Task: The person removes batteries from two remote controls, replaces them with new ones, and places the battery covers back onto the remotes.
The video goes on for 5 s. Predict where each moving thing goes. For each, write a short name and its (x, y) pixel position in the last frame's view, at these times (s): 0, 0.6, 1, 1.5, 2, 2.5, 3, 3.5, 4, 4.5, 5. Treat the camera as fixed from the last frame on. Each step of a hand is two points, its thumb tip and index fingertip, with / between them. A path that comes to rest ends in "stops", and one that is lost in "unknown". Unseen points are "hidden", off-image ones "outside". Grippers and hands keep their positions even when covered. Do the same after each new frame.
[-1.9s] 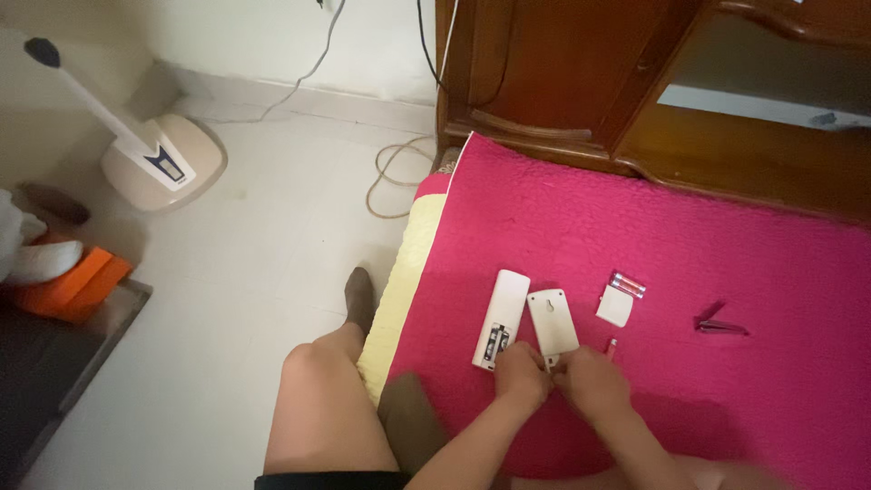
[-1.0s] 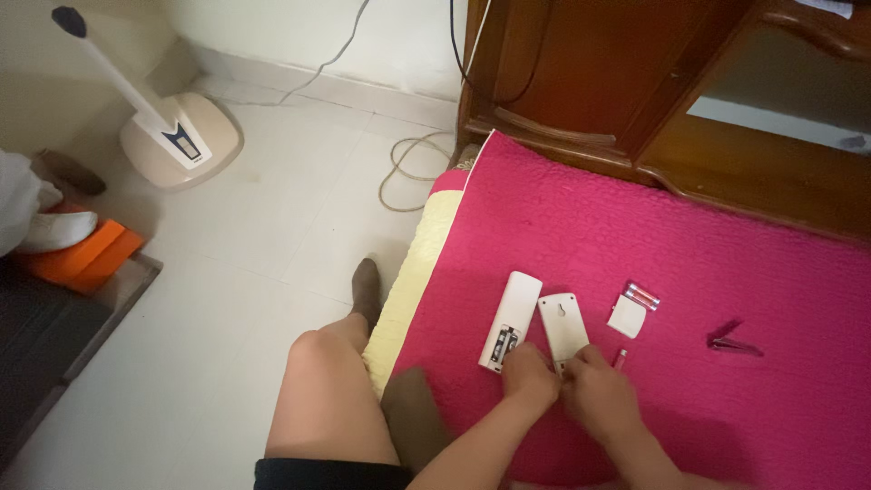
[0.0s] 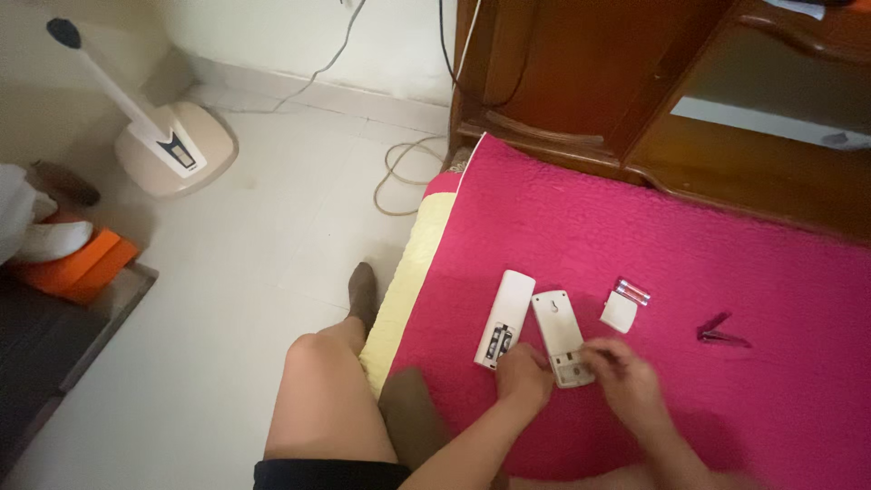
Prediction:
short wide white remote: (562, 338) (567, 340) (646, 373) (575, 323) (584, 331) stops
red and silver battery: hidden hidden hidden (643, 381) (643, 381) (643, 381) (631, 373) (548, 395) (544, 393) (535, 393) (530, 390)
tiny round metal cap: hidden hidden hidden hidden (601, 371) (576, 407) hidden hidden hidden hidden hidden
left hand: (550, 374)/(543, 370) (570, 372)/(558, 370) (600, 389)/(605, 373) (571, 352)/(571, 340) (602, 379)/(599, 368) (567, 400)/(573, 408) (531, 376)/(534, 384) (530, 386)/(538, 389) (528, 383)/(534, 386) (520, 380)/(528, 383) (516, 377)/(524, 383)
right hand: (583, 365)/(580, 354) (600, 379)/(601, 373) (610, 374)/(602, 373) (648, 366)/(649, 359) (619, 372)/(619, 364) (588, 397)/(580, 382) (636, 379)/(645, 370) (547, 403)/(547, 384) (545, 405)/(543, 385) (557, 402)/(549, 388) (553, 404)/(548, 389)

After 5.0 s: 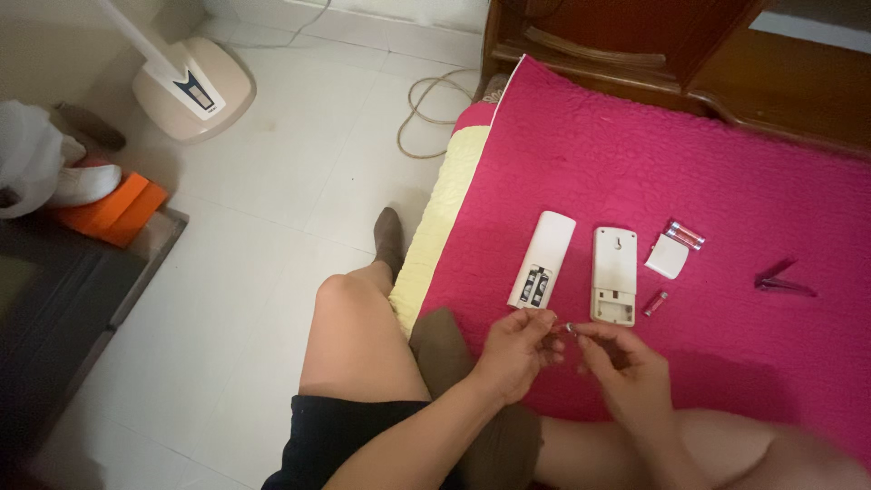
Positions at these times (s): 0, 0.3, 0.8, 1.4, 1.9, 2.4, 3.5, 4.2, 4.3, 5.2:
red and silver battery: (562, 328) (560, 325) (568, 336) (571, 338) (577, 339) (579, 331) (572, 337) stops
tiny round metal cap: hidden hidden hidden (568, 329) (587, 324) (585, 327) (577, 338) stops
left hand: (547, 317)/(554, 322) (544, 311)/(549, 315) (555, 322)/(563, 330) (558, 325)/(562, 337) (560, 330)/(569, 336) (557, 328)/(565, 323) (557, 331)/(553, 317) (557, 329)/(552, 318) (558, 329)/(552, 319) (556, 323)/(553, 325)
right hand: (585, 343)/(580, 328) (579, 342)/(580, 327) (605, 328)/(609, 318) (581, 340)/(573, 324) (595, 330)/(588, 329) (599, 329)/(589, 329) (593, 339)/(585, 346) (589, 340)/(577, 335) stops

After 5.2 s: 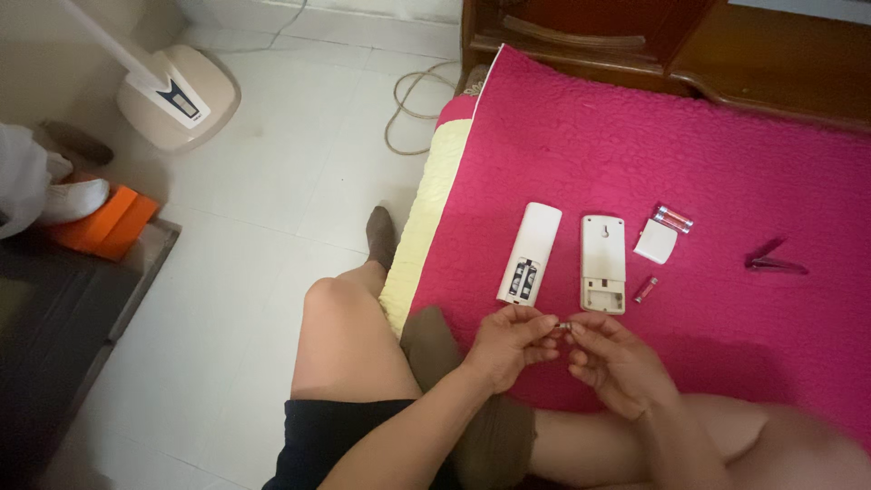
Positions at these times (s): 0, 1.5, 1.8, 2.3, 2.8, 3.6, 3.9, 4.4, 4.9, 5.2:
red and silver battery: (561, 325) (561, 332) (565, 335) (666, 337) (706, 355) stops
red and silver battery: (645, 290) (645, 290) (645, 290) (645, 290) (681, 285) (772, 272) (757, 270) (747, 271) (720, 270) (722, 267)
tiny round metal cap: (568, 325) (566, 319) (567, 321) (716, 297) (724, 283) (775, 276) (773, 278) (750, 277) (728, 281) (728, 278)
left hand: (547, 317)/(544, 319) (549, 324)/(560, 328) (560, 327)/(568, 333) (667, 347)/(657, 335) (656, 283)/(656, 279) (767, 280)/(773, 245) (736, 254)/(739, 244) (727, 259)/(729, 254) (711, 267)/(701, 250) (708, 267)/(699, 247)
right hand: (579, 327)/(572, 325) (581, 324)/(569, 320) (580, 324)/(570, 323) (721, 301)/(710, 301) (734, 289)/(726, 283) (785, 293)/(786, 275) (783, 293)/(779, 275) (764, 291)/(757, 274) (740, 292)/(730, 282) (741, 290)/(730, 278)

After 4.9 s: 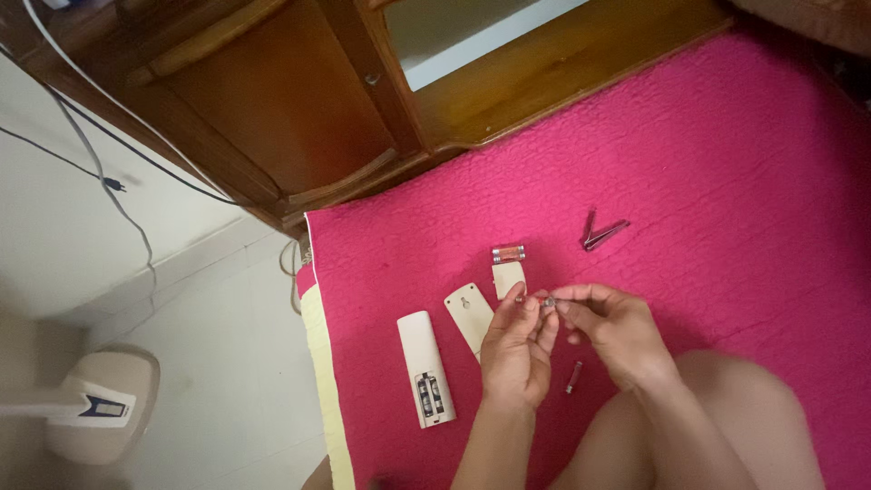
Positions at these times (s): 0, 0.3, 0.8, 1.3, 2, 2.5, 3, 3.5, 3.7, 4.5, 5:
left hand: (529, 303)/(522, 287) (527, 303)/(521, 283) (524, 304)/(520, 283) (527, 303)/(524, 285) (526, 297)/(529, 281) (530, 300)/(519, 279) (551, 311)/(547, 293) (548, 311)/(542, 297) stops

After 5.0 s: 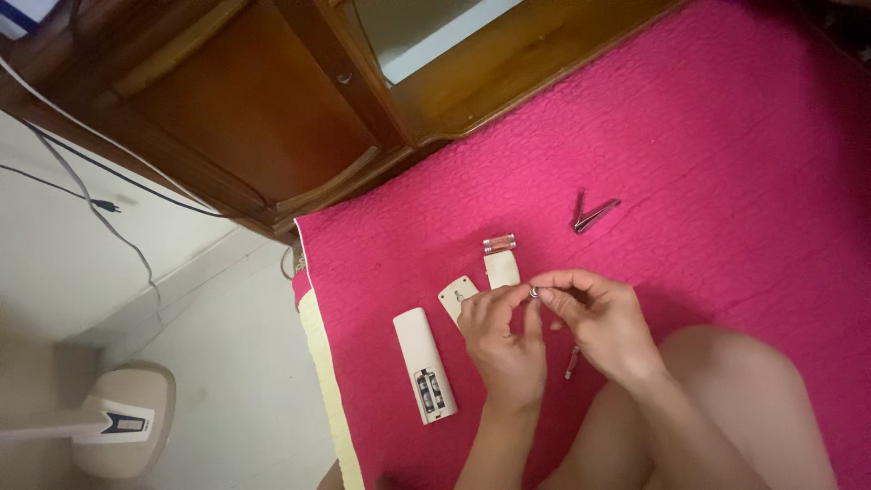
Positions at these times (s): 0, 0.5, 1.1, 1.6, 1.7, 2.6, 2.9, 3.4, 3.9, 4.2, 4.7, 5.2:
red and silver battery: (572, 362) (572, 362) (572, 362) (572, 362) (572, 362) (577, 369) (578, 371) (548, 315) (550, 309) (533, 313) stops
red and silver battery: (532, 294) (533, 298) (533, 298) (532, 295) (536, 298) (558, 318) stops
tiny round metal cap: (536, 291) (537, 294) (536, 295) (536, 293) (538, 293) (580, 287) (577, 288) (567, 291) (568, 290) (569, 285) (559, 291) (553, 298)
left hand: (532, 302)/(526, 288) (533, 306)/(526, 293) (530, 304)/(526, 292) (531, 302)/(525, 292) (532, 306)/(526, 296) (581, 351)/(570, 342) (566, 370)/(566, 367) (552, 325)/(544, 316) (557, 322)/(544, 309) (534, 312)/(528, 289) (522, 308)/(524, 296) (515, 304)/(520, 308)
right hand: (545, 292)/(534, 283) (549, 295)/(546, 290) (552, 300)/(540, 292) (549, 299)/(540, 290) (550, 299)/(542, 290) (578, 295)/(572, 288) (575, 296)/(568, 288) (571, 297)/(561, 289) (572, 293)/(563, 286) (574, 292)/(565, 285) (563, 297)/(556, 292) (557, 302)/(548, 296)

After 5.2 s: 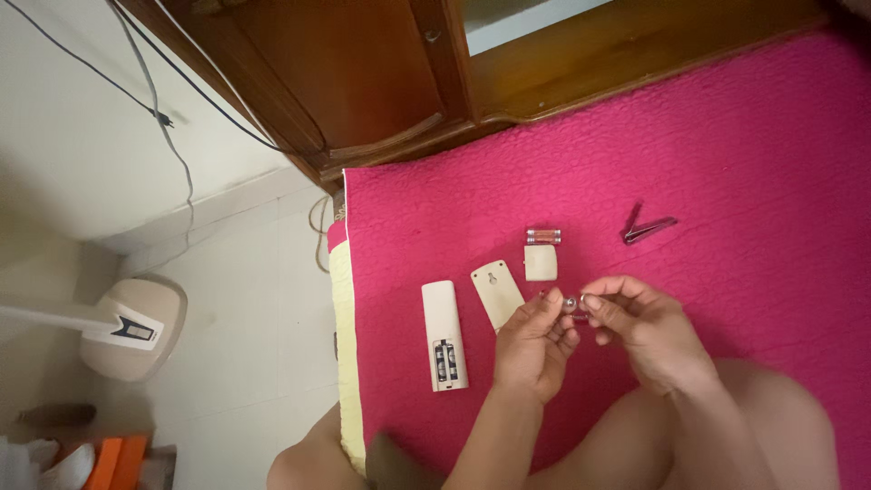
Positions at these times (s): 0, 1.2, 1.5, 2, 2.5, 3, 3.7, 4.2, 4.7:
short wide white remote: (498, 295) (498, 295) (498, 295) (488, 314) (472, 325) stops
long slim white remote: (444, 336) (444, 336) (444, 336) (438, 330) (438, 340) (431, 340) (404, 358) stops
red and silver battery: (566, 302) (584, 333) (580, 326) (571, 332) stops
tiny round metal cap: (582, 298) (592, 349) stops
black battery: (452, 362) (452, 362) (452, 362) (447, 366) (442, 369) (436, 371) (448, 391) (488, 408) (488, 404)
left hand: (552, 293)/(555, 298) (583, 337)/(579, 329) (568, 327)/(572, 323) (464, 366)/(454, 351) (456, 392)/(427, 361) (453, 394)/(425, 357) (464, 392)/(464, 370) (480, 425)/(476, 408) (493, 417)/(484, 401)
right hand: (594, 300)/(585, 293) (639, 278)/(635, 274) (619, 296)/(613, 288) (515, 352)/(509, 342) (462, 359)/(459, 349) (450, 355)/(456, 346) (490, 383)/(485, 359) (542, 376)/(526, 367) (540, 376)/(514, 375)

